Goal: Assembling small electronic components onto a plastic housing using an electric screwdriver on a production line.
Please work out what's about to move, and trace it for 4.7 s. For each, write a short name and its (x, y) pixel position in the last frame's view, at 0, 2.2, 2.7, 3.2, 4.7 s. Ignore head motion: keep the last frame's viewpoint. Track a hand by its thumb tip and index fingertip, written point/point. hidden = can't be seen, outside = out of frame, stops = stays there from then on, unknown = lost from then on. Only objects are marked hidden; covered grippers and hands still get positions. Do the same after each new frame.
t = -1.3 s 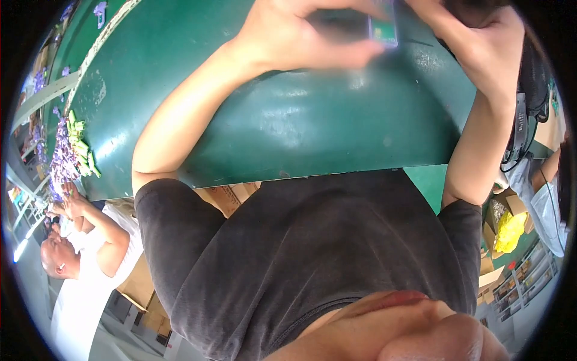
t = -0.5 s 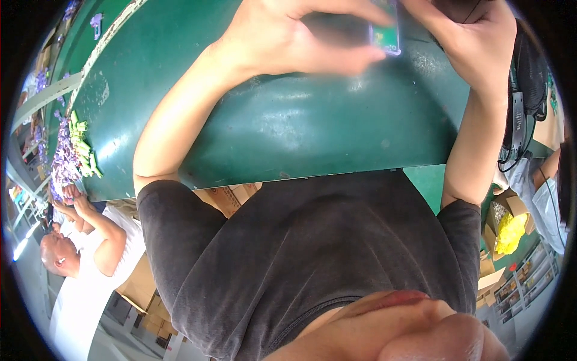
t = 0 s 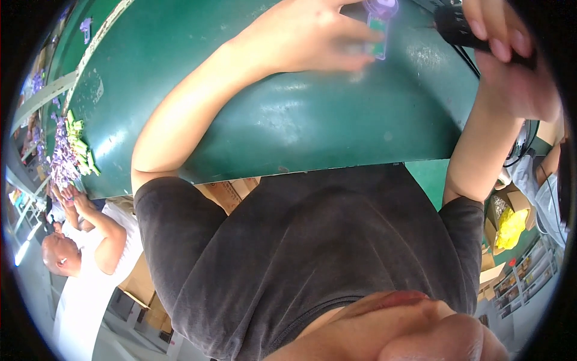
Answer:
black electric screwdriver: (478, 32) hidden hidden (443, 20) hidden
purple housing with circuit board: (380, 23) hidden hidden hidden (75, 44)
purple housing with circuit board: hidden outside (411, 32) (387, 28) hidden
left hand: (361, 57)/(376, 34) (373, 7)/outside (396, 64)/(410, 41) (371, 53)/(384, 32) outside

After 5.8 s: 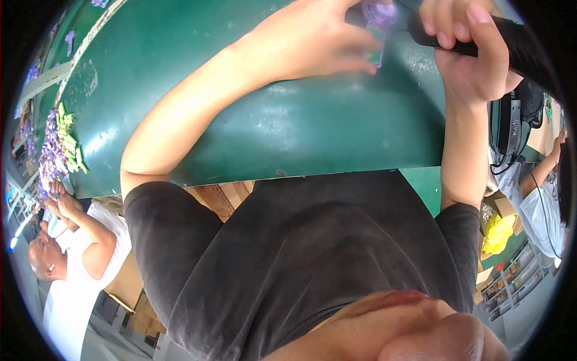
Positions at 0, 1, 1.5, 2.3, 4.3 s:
black electric screwdriver: (487, 41) (473, 15) (487, 38) (483, 45) (497, 36)

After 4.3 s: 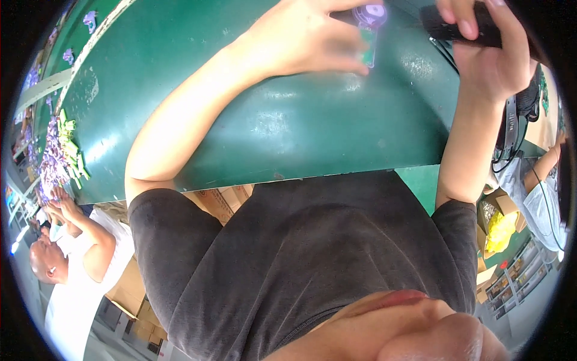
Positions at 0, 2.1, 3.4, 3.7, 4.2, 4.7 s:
black electric screwdriver: (482, 27) hidden (457, 10) (487, 17) hidden (511, 41)
purple housing with circuit board: (369, 31) hidden hidden hidden outside outside
purple housing with circuit board: hidden outside (371, 25) outside hidden hidden
left hand: (357, 66)/(360, 40) (370, 18)/outside (365, 60)/(370, 41) (334, 3)/outside outside (363, 54)/(370, 44)

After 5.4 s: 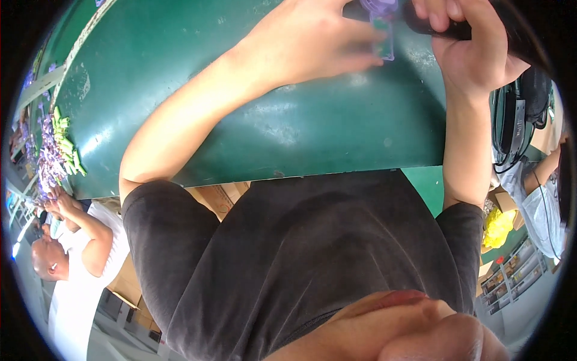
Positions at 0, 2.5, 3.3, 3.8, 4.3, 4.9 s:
black electric screwdriver: (482, 25) (492, 34) (488, 20) (510, 37) (532, 58) (490, 27)

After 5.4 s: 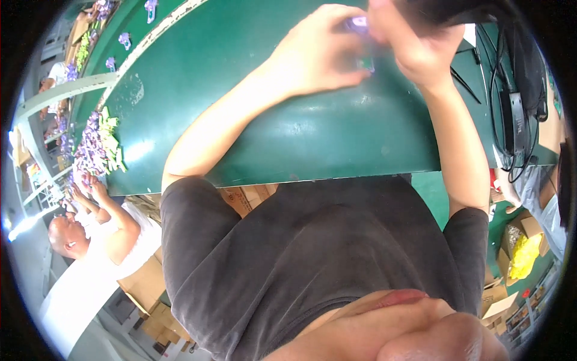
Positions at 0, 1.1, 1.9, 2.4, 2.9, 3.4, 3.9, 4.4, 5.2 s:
black electric screwdriver: (442, 13) (413, 27) hidden hidden (428, 25) (408, 22) (398, 11) outside hidden
purple housing with circuit board: (362, 40) (351, 58) hidden hidden hidden hidden hidden (146, 25) (146, 25)
purple housing with circuit board: hidden hidden hidden (330, 11) (352, 44) (353, 51) (353, 48) hidden hidden
left hand: (363, 69)/(365, 46) (353, 84)/(357, 64) outside (322, 37)/(328, 32) (354, 67)/(353, 50) (357, 82)/(356, 67) (350, 72)/(350, 57) outside (355, 21)/outside
right hand: (371, 1)/outside (371, 4)/outside (357, 5)/outside unknown

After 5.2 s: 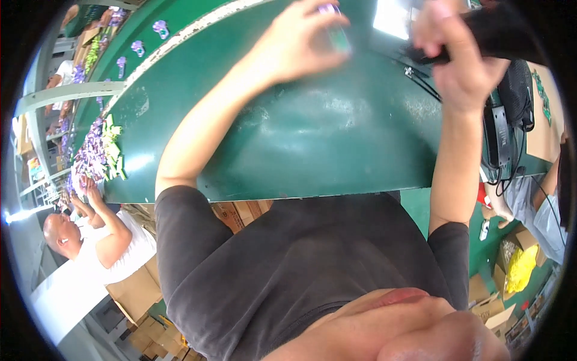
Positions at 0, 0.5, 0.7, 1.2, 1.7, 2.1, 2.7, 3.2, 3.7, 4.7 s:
black electric screwdriver: (482, 38) (438, 46) (420, 51) (394, 48) (413, 29) (400, 4) (517, 60) (460, 32) (414, 45) (419, 39)
purple housing with circuit board: (334, 27) (346, 74) (346, 75) (341, 76) (345, 74) (294, 15) outside hidden hidden hidden
purple housing with circuit board: hidden hidden hidden hidden hidden hidden outside (355, 60) (355, 73) (350, 69)
left hand: (348, 50)/(351, 20) (356, 104)/(361, 81) (355, 102)/(358, 86) (352, 106)/(355, 88) (350, 98)/(353, 82) outside (325, 15)/(328, 11) (350, 95)/(355, 72) (351, 102)/(349, 89) (349, 91)/(353, 69)

